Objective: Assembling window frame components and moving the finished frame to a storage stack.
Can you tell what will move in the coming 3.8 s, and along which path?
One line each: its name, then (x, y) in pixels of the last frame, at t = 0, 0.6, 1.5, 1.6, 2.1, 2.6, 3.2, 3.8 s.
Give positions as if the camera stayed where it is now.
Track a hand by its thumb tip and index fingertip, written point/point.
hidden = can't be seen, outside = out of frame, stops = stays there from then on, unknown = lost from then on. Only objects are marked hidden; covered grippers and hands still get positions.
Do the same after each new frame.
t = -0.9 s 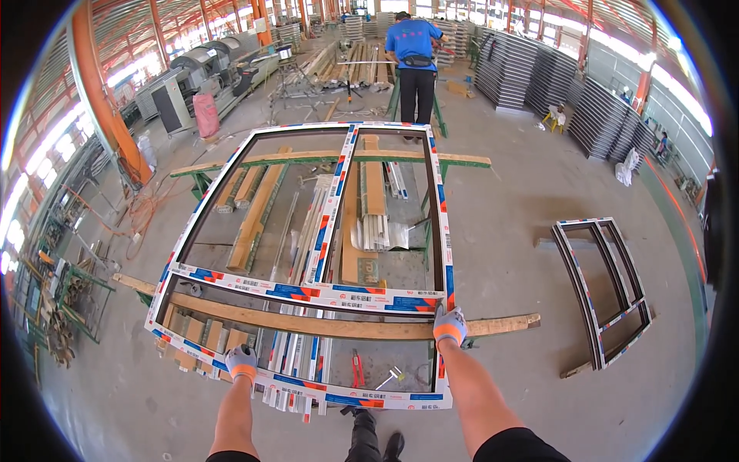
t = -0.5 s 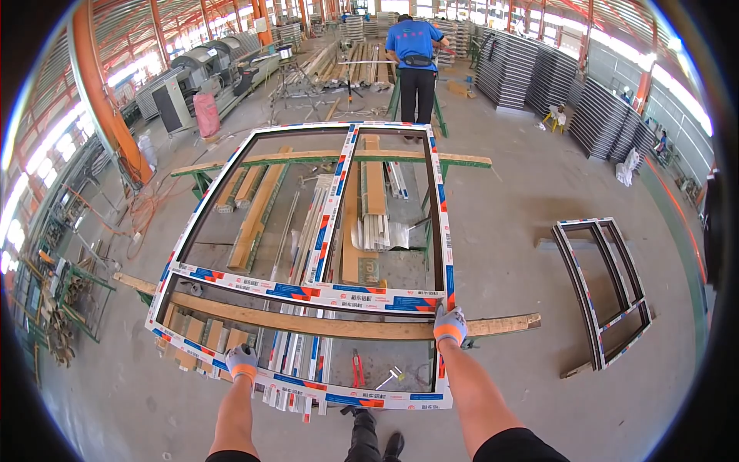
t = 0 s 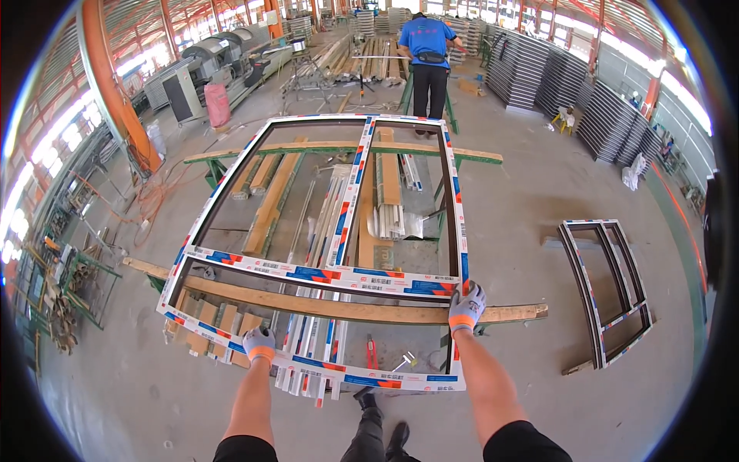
left hand: (268, 331)/(265, 335) (265, 336)/(261, 339) (268, 335)/(263, 338) (266, 335)/(262, 339) (280, 334)/(274, 338) (303, 343)/(302, 342) (269, 328)/(265, 332) (284, 302)/(285, 300)
right hand: (455, 291)/(471, 285) (308, 428)/(312, 405) (259, 415)/(254, 395) (267, 412)/(262, 392) (267, 412)/(257, 391) (336, 404)/(322, 383) (466, 300)/(476, 301) (463, 254)/(465, 266)

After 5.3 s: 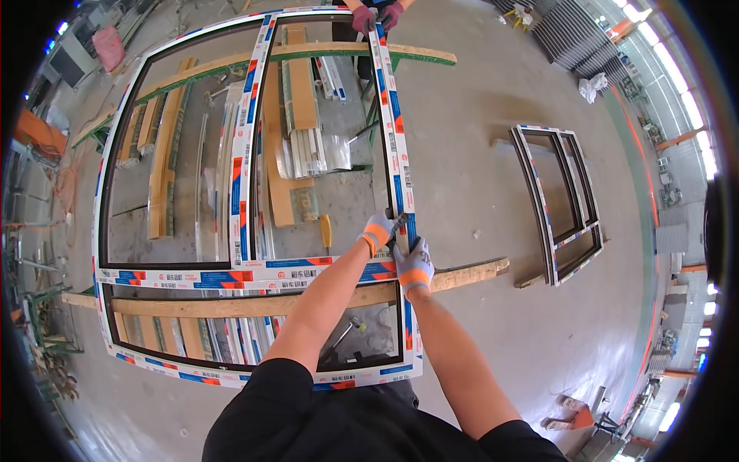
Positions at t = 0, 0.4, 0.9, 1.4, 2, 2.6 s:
large window frame with printed protective tape: (245, 202) (245, 202) (245, 202) (245, 202) (245, 202) (220, 365)
long taped glazing bead strip: (393, 133) (404, 133) (404, 134) (394, 129) (394, 129) (443, 392)
left hand: (410, 215)/(398, 216) (414, 204)/(395, 202) (425, 191)/(392, 176) (382, 298)/(370, 280) (193, 414)/(181, 402) (188, 421)/(185, 407)
right hand: (394, 247)/(416, 241) (400, 232)/(416, 234) (408, 232)/(421, 233) (426, 252)/(439, 252) (389, 405)/(398, 393) (389, 458)/(394, 450)

